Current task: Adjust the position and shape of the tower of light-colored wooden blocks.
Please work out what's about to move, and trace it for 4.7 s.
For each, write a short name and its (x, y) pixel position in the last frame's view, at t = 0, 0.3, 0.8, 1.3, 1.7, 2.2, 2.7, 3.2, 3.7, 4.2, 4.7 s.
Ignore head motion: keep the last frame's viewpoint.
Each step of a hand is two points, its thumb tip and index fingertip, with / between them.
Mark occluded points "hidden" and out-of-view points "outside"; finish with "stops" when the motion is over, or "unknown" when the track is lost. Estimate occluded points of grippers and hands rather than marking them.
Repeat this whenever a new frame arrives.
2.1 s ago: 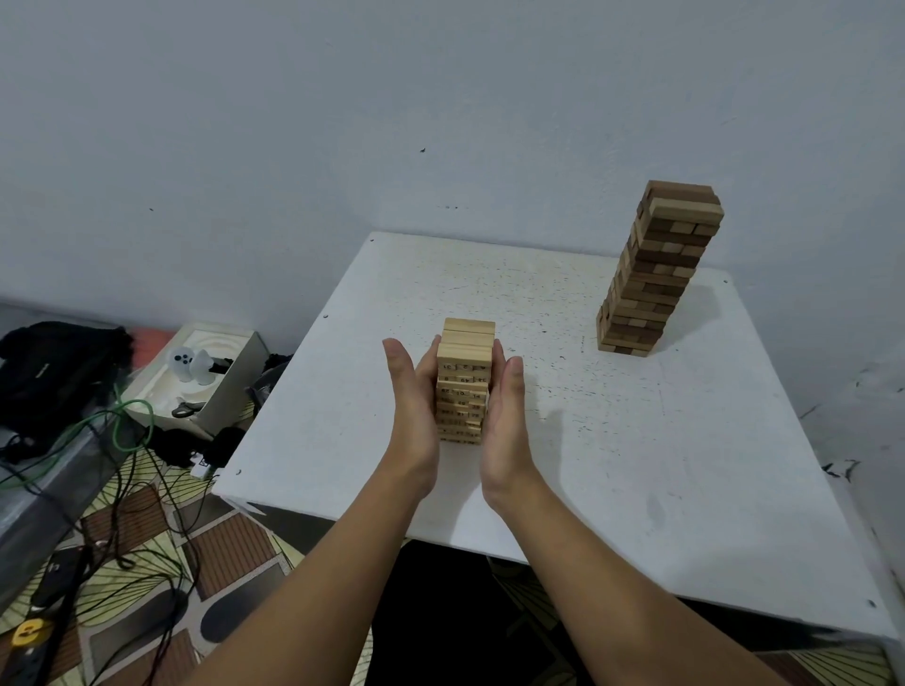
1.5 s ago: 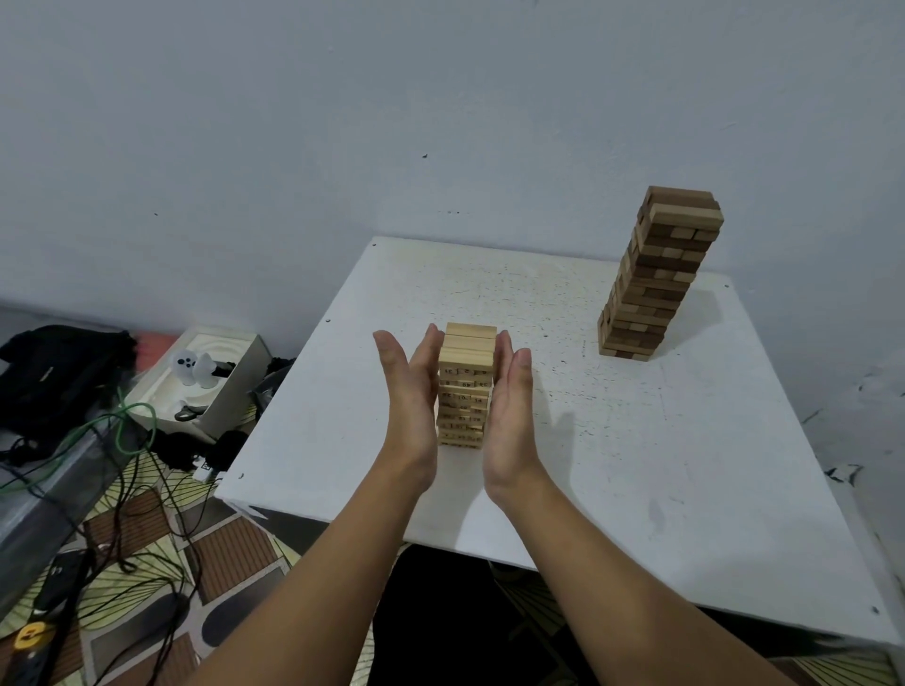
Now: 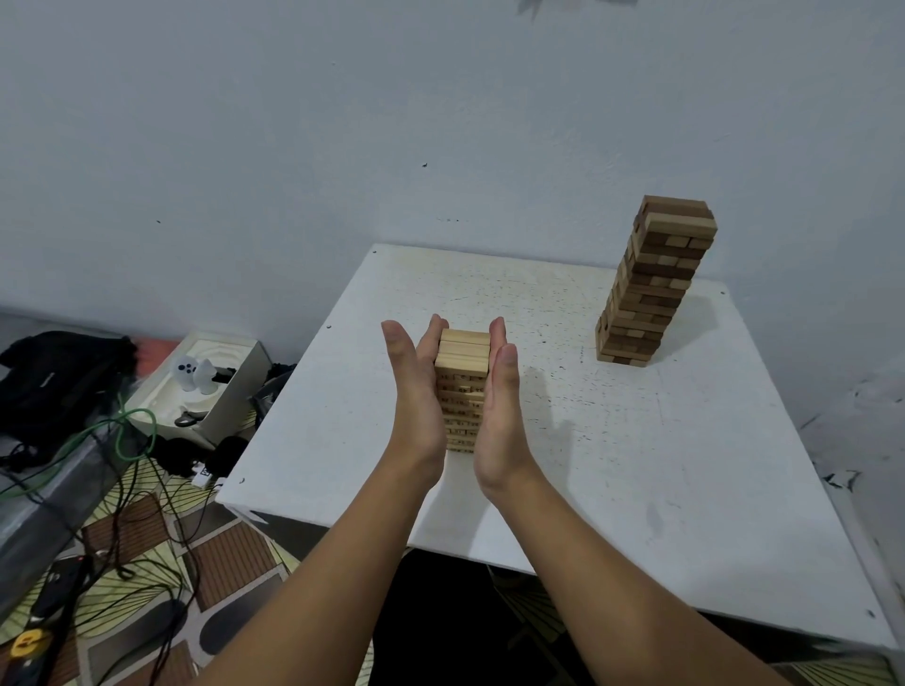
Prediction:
left hand: (398, 324)/(450, 312) (397, 326)/(447, 314) (391, 336)/(454, 338) (405, 436)/(407, 389) (396, 414)/(410, 376) (358, 362)/(405, 364) (384, 357)/(472, 359) (392, 370)/(467, 364) (394, 370)/(469, 365) (387, 363)/(448, 359) (380, 353)/(444, 357)
right hand: (485, 343)/(487, 311) (499, 348)/(490, 314) (520, 358)/(478, 335) (534, 387)/(535, 362) (538, 369)/(529, 354) (512, 375)/(497, 358) (515, 359)/(478, 353) (513, 371)/(460, 357) (510, 373)/(457, 360) (511, 371)/(450, 364) (516, 380)/(470, 369)

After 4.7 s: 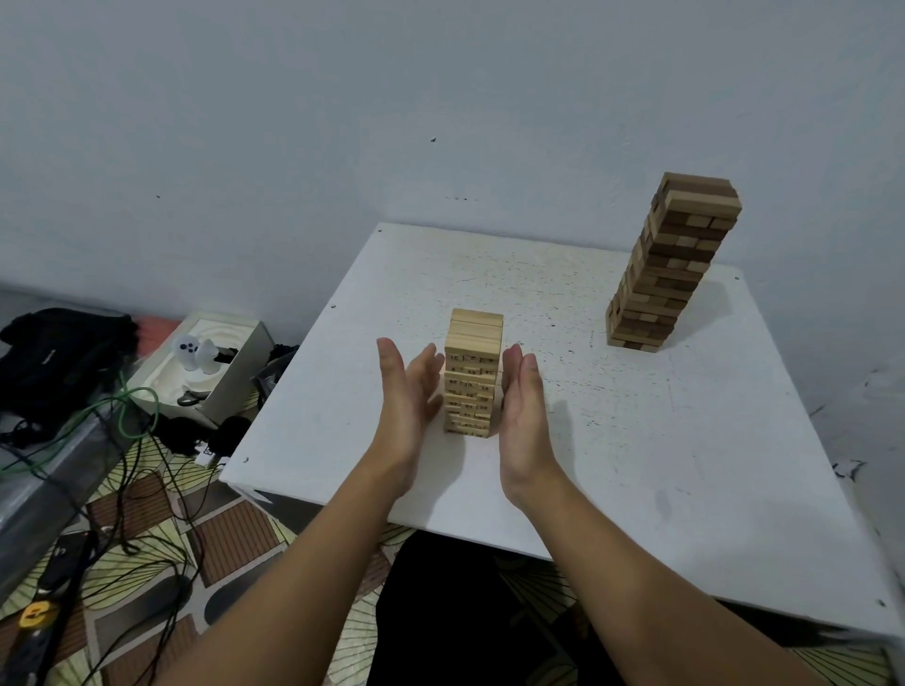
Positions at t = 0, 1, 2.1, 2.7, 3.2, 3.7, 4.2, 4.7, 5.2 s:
light-colored wooden block tower: (471, 372) (471, 372) (472, 372) (472, 372) (473, 371) (471, 372) (472, 371) (475, 368) (495, 343)
left hand: (388, 332)/(452, 338) (384, 333)/(449, 341) (447, 438)/(441, 379) (452, 433)/(455, 384) (456, 429)/(458, 386) (459, 430)/(460, 387) (457, 431)/(464, 393) (462, 423)/(476, 386) (483, 395)/(498, 361)
right hand: (527, 363)/(480, 351) (519, 360)/(472, 343) (495, 433)/(510, 364) (480, 439)/(486, 396) (480, 437)/(486, 394) (479, 436)/(486, 393) (480, 433)/(489, 390) (483, 428)/(491, 385) (501, 398)/(510, 360)

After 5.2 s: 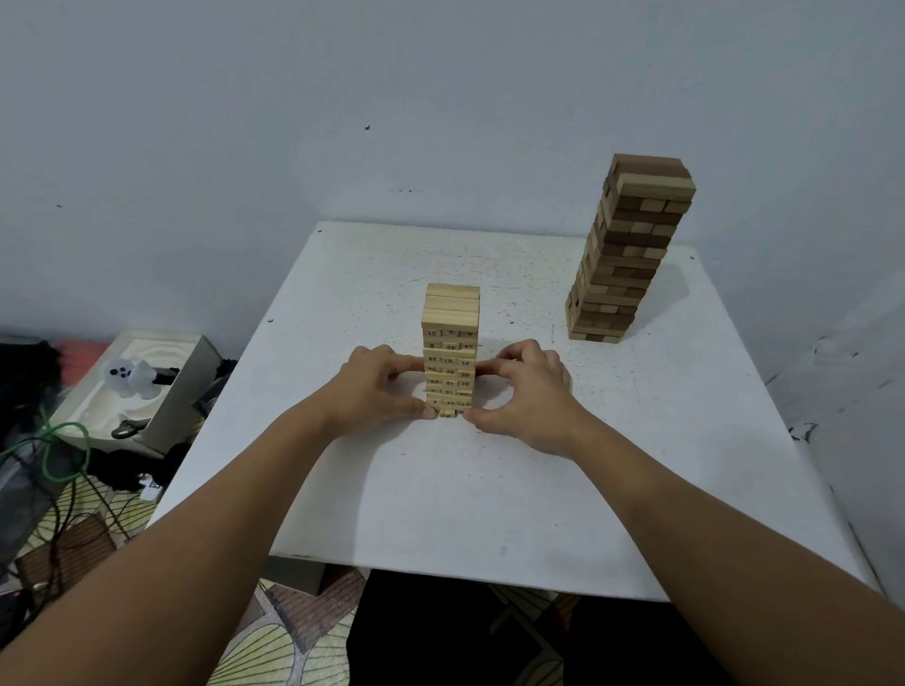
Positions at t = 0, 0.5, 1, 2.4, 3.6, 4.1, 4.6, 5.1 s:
light-colored wooden block tower: (450, 349) (459, 322) stops
left hand: (440, 408)/(454, 369) (449, 380)/(457, 346) (452, 405)/(450, 341) (453, 404)/(451, 349) (460, 386)/(452, 346) (455, 394)/(448, 346) (436, 396)/(433, 358) (440, 393)/(433, 364)
right hand: (460, 409)/(468, 365) (466, 375)/(474, 338) (466, 387)/(478, 337) (464, 378)/(477, 339) (466, 386)/(476, 342) (469, 392)/(483, 339) (474, 389)/(481, 351) (474, 389)/(480, 352)

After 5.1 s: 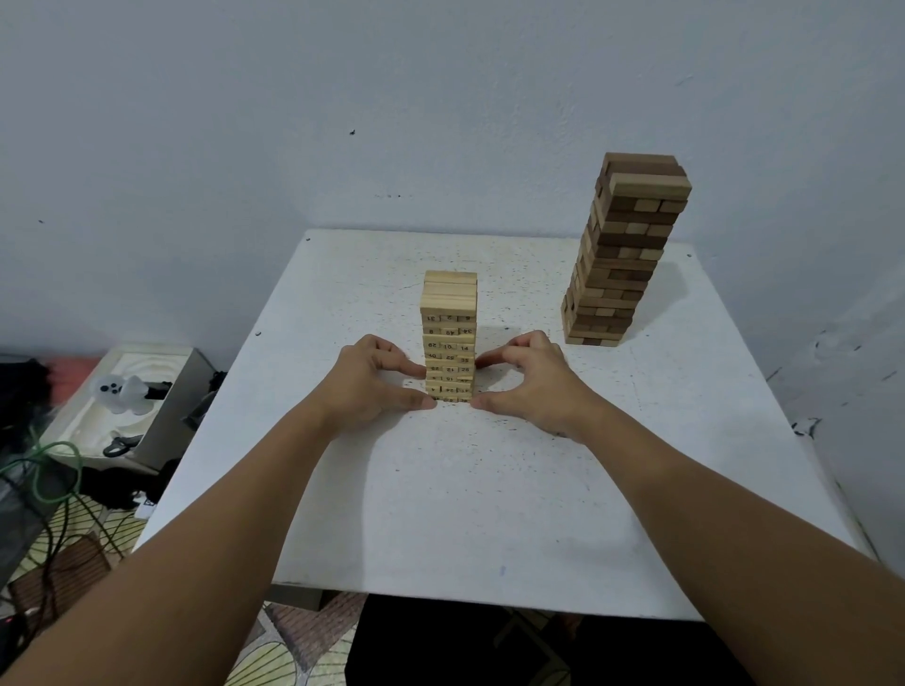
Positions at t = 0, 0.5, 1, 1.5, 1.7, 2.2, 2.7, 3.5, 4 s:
left hand: (434, 405)/(426, 374) (438, 405)/(432, 371) (439, 405)/(431, 367) (453, 406)/(446, 355) (455, 403)/(447, 359) (459, 400)/(448, 353) (401, 377)/(387, 317) (371, 315)/(469, 320) (379, 320)/(469, 319)
right hand: (469, 399)/(475, 360) (467, 403)/(477, 356) (465, 404)/(475, 357) (464, 403)/(473, 355) (464, 402)/(473, 356) (465, 402)/(473, 357) (492, 353)/(494, 320) (508, 320)/(440, 319) (500, 320)/(428, 316)

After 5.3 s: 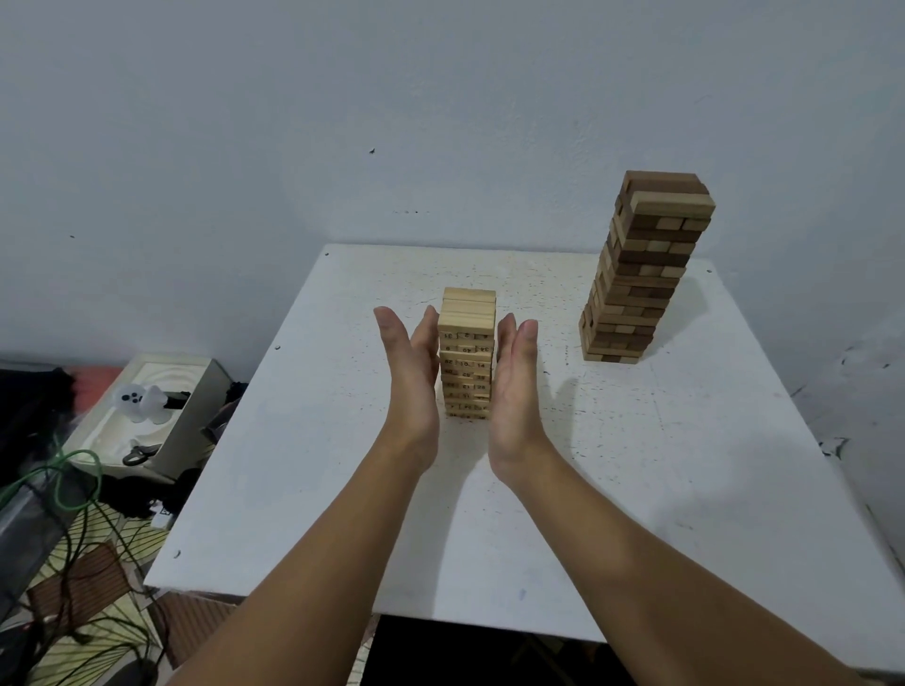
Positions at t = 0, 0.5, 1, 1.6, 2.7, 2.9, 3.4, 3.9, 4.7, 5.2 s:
left hand: (386, 304)/(450, 305) (407, 337)/(419, 317) (461, 422)/(448, 354) (467, 421)/(463, 374) (471, 417)/(469, 373) (472, 414)/(466, 374) (394, 347)/(403, 323) (400, 327)/(486, 332) (436, 422)/(429, 357) (464, 422)/(459, 362)
right hand: (527, 333)/(467, 327) (515, 358)/(521, 320) (477, 428)/(490, 359) (470, 418)/(482, 367) (483, 419)/(489, 377) (481, 420)/(487, 374) (541, 347)/(533, 327) (524, 329)/(455, 326) (509, 372)/(517, 328) (473, 420)/(484, 367)

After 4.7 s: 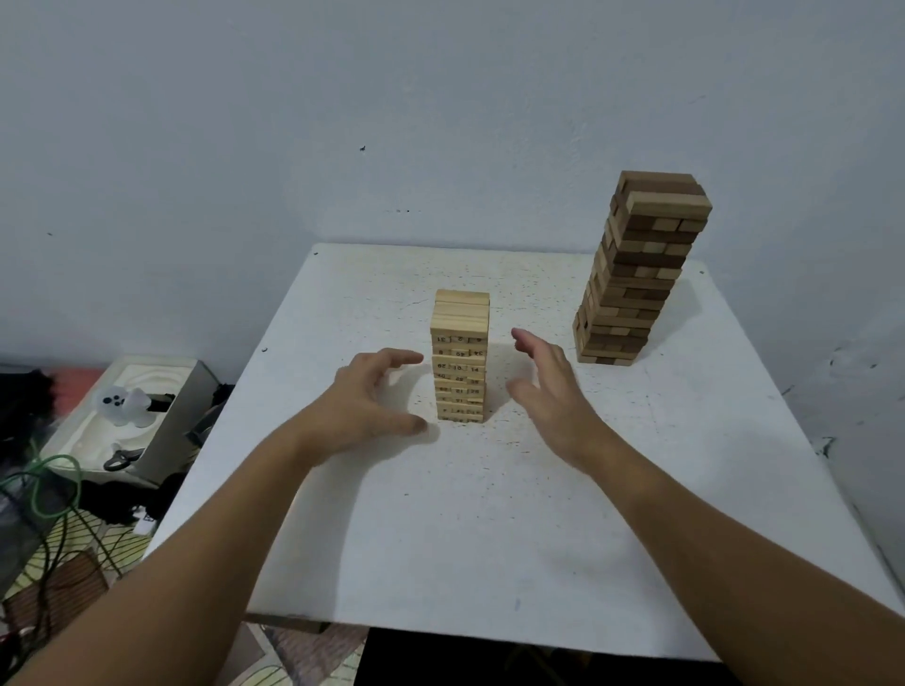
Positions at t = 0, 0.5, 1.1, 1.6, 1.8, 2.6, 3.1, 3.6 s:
light-colored wooden block tower: (460, 355) (462, 354) (461, 353) (464, 351) (465, 346) (466, 303) (466, 285) (465, 283)
left hand: (428, 427)/(421, 360) (457, 427)/(451, 365) (468, 422)/(468, 375) (471, 419)/(468, 380) (472, 413)/(472, 377) (473, 363)/(474, 330) (475, 343)/(472, 311) (475, 344)/(470, 310)
right hand: (503, 376)/(511, 330) (466, 425)/(477, 369) (461, 423)/(475, 371) (460, 417)/(475, 368) (461, 411)/(477, 361) (463, 360)/(481, 320) (461, 340)/(480, 303) (460, 340)/(480, 303)

